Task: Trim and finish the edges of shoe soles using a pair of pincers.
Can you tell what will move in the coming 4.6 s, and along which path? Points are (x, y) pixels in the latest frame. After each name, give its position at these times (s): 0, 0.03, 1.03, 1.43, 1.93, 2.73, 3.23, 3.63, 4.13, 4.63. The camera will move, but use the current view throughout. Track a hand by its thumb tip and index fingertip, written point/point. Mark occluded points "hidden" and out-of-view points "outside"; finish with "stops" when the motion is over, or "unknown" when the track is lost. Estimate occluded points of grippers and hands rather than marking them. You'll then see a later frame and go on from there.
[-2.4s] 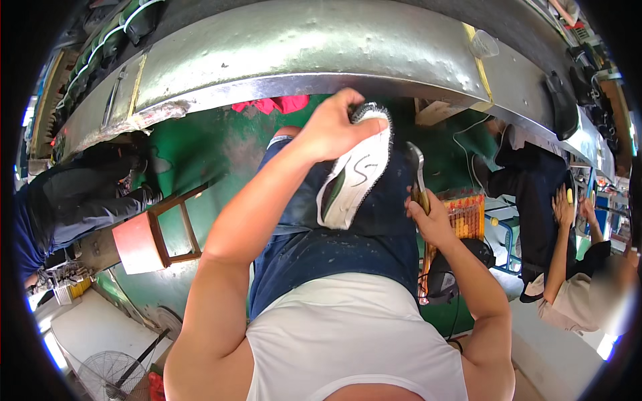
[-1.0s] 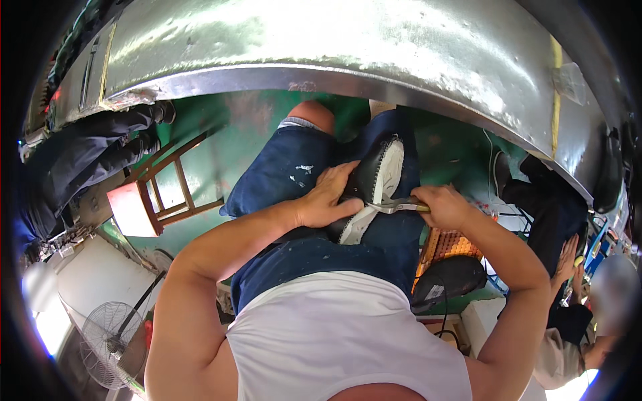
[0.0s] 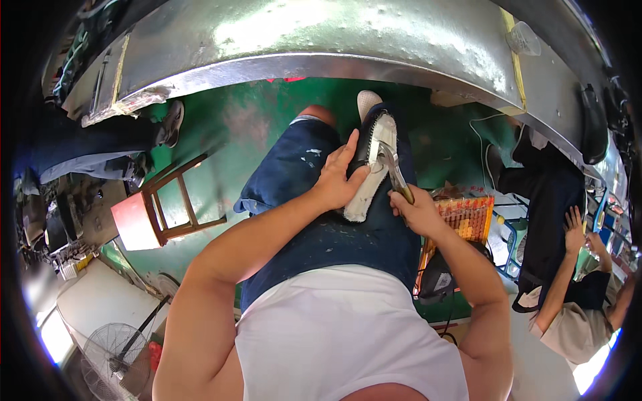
metal lasting pincers: (395, 172) (394, 173) (403, 182) (399, 188) (411, 198) (405, 180) (407, 143) (391, 156) (401, 205) (379, 200)
black shoe with white insole: (369, 163) (368, 164) (373, 170) (371, 171) (379, 177) (375, 168) (375, 169) (371, 164) stops
left hand: (366, 174)/(352, 132) (367, 172)/(352, 131) (345, 148)/(347, 140) (357, 176)/(352, 153) (375, 190)/(364, 147) (373, 176)/(387, 145) (374, 172)/(371, 132) (377, 168)/(351, 128) (378, 168)/(361, 130) (378, 166)/(364, 134)
right hand: (393, 198)/(395, 203) (390, 194)/(392, 201) (423, 207)/(428, 197) (423, 187)/(415, 173) (427, 209)/(420, 187) (405, 202)/(408, 208) (413, 157)/(410, 176) (404, 177)/(409, 179) (409, 227)/(414, 219) (395, 219)/(399, 205)

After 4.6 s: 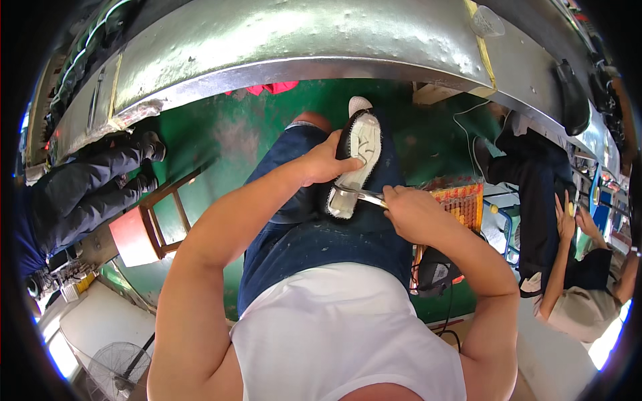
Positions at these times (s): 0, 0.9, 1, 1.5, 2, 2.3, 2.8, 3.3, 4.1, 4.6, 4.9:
metal lasting pincers: (365, 195) (369, 224) (375, 224) (383, 184) (405, 182) (408, 142) (411, 24) (406, 28) (405, 38) (408, 43) (402, 33)
black shoe with white insole: (353, 163) (357, 164) (357, 164) (357, 163) (344, 148) (308, 80) (305, 12) (305, 3) outside stops
left hand: (362, 164)/(347, 136) (354, 188)/(330, 142) (357, 190)/(332, 143) (351, 200)/(330, 145) (337, 133)/(346, 119) (270, 84)/(328, 78) outside/(278, 10) (335, 64)/(283, 8) outside outside outside
right hand: (383, 213)/(386, 199) (385, 236)/(393, 231) (383, 243)/(389, 241) (388, 206)/(383, 212) (406, 194)/(396, 202) (412, 168)/(415, 168) (423, 44)/(440, 34) (422, 44)/(435, 33) (421, 55)/(434, 38) (424, 60)/(438, 42) (419, 50)/(432, 35)

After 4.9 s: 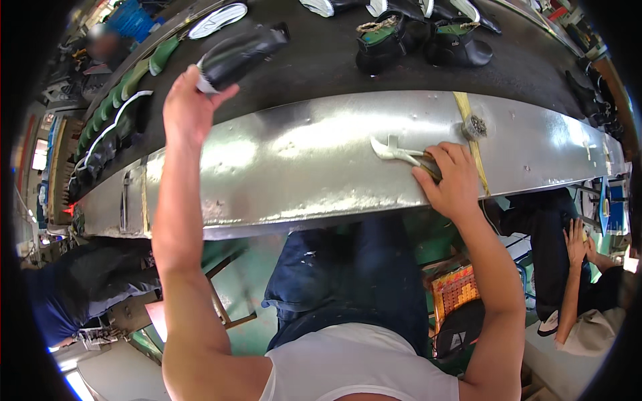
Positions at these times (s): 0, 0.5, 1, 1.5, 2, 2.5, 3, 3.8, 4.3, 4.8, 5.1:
metal lasting pincers: (403, 155) (406, 143) (414, 244) (383, 287) (365, 291) (375, 270) (381, 257) (377, 295) (371, 296) (380, 277) (398, 277)
black shoe with white insole: (241, 57) (287, 138) (366, 271) (356, 278) (342, 285) (352, 278) (359, 278) (371, 274) stops
left hand: (199, 69)/(212, 61) (273, 195)/(241, 150) (366, 299)/(337, 262) (361, 255)/(363, 232) (330, 264)/(333, 241) (350, 254)/(357, 237) (361, 258)/(363, 238) (356, 303)/(343, 267) (338, 268)/(343, 256) (353, 280)/(344, 259) (362, 288)/(362, 263)
right hand: (419, 172)/(431, 151) (420, 159)/(433, 141) (419, 255)/(413, 261) (387, 311)/(381, 305) (371, 318)/(365, 309) (374, 291)/(378, 286) (384, 278)/(389, 281) (396, 305)/(392, 283) (381, 308)/(382, 298) (396, 293)/(399, 280) (407, 295)/(415, 289)

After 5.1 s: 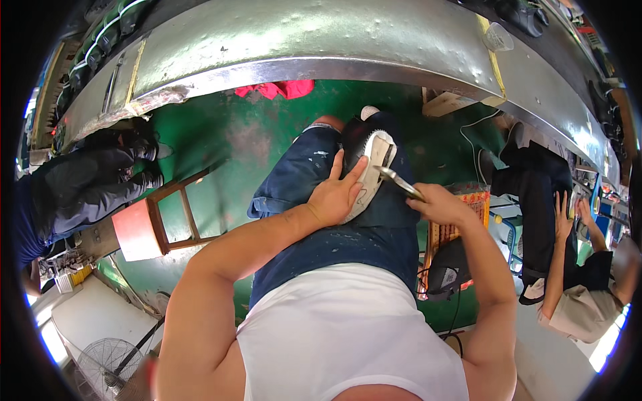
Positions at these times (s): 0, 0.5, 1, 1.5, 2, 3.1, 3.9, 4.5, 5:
metal lasting pincers: (399, 182) (384, 162) (391, 177) (424, 180) (393, 195) (380, 186) (389, 174) (388, 141) (385, 168)
black shoe with white insole: (367, 170) (371, 171) (364, 175) (354, 173) (377, 174) (372, 164) (376, 163) stops
left hand: (358, 187)/(363, 158) (362, 194)/(372, 165) (343, 208)/(342, 167) (385, 143)/(373, 124) (358, 174)/(357, 170) (363, 164)/(356, 147) (366, 166)/(367, 133) (372, 168)/(359, 133) (370, 173)/(350, 137)
right hand: (408, 204)/(415, 201) (391, 177)/(402, 181) (398, 197)/(401, 206) (410, 206)/(408, 198) (400, 216)/(395, 220) (380, 204)/(386, 202) (381, 187)/(381, 199) (396, 151)/(401, 168) (392, 183)/(400, 186)

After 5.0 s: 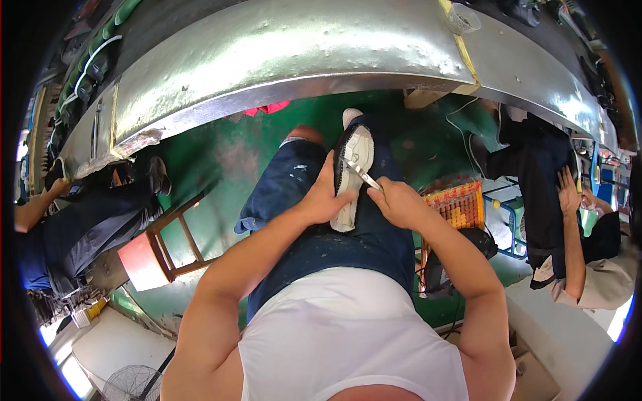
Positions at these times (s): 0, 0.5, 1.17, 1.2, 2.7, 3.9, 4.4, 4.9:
metal lasting pincers: (362, 174) (381, 180) (398, 158) (396, 152) outside (386, 165) (387, 171) (340, 193)
black shoe with white insole: (352, 176) (348, 170) (306, 64) (307, 60) outside outside stops
black shoe with white insole: hidden hidden hidden hidden outside (346, 165) (332, 178) (313, 191)
left hand: (347, 182)/(324, 148) (352, 177)/(332, 146) (267, 63)/(334, 60) (267, 59)/(333, 58) (241, 11)/(223, 22) (331, 216)/(304, 150) (345, 151)/(337, 122) (304, 162)/(306, 133)
right hand: (370, 190)/(381, 190) (379, 198)/(380, 201) (392, 183)/(390, 177) (392, 183)/(391, 175) outside (399, 210)/(383, 199) (382, 196)/(378, 190) (340, 220)/(334, 216)

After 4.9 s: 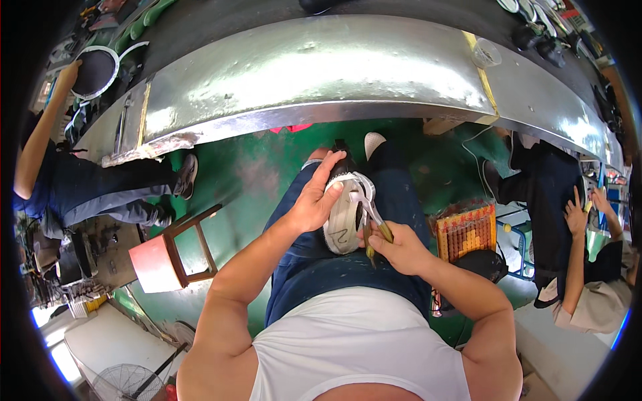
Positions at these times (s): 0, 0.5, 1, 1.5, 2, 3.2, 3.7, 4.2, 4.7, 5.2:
metal lasting pincers: (370, 213) (366, 198) (385, 179) (391, 225) (384, 217) (405, 194) (384, 188) (429, 199) (409, 216) (401, 220)
black shoe with white insole: (346, 209) (343, 209) (351, 208) (367, 204) (373, 204) (366, 198) (370, 200) (357, 180) (374, 200) (380, 202)
left hand: (340, 181)/(342, 154) (339, 185)/(341, 159) (348, 177)/(353, 156) (347, 223)/(356, 183) (356, 229)/(352, 188) (363, 201)/(366, 174) (354, 211)/(340, 188) (349, 189)/(332, 145) (362, 212)/(363, 166) (369, 193)/(366, 187)
right hand: (369, 237)/(362, 234) (373, 222)/(377, 216) (382, 208)/(386, 207) (403, 249)/(400, 230) (404, 236)/(401, 214) (417, 215)/(420, 214) (393, 208)/(396, 208) (431, 212)/(420, 218) (410, 242)/(408, 235) (406, 237)/(398, 235)

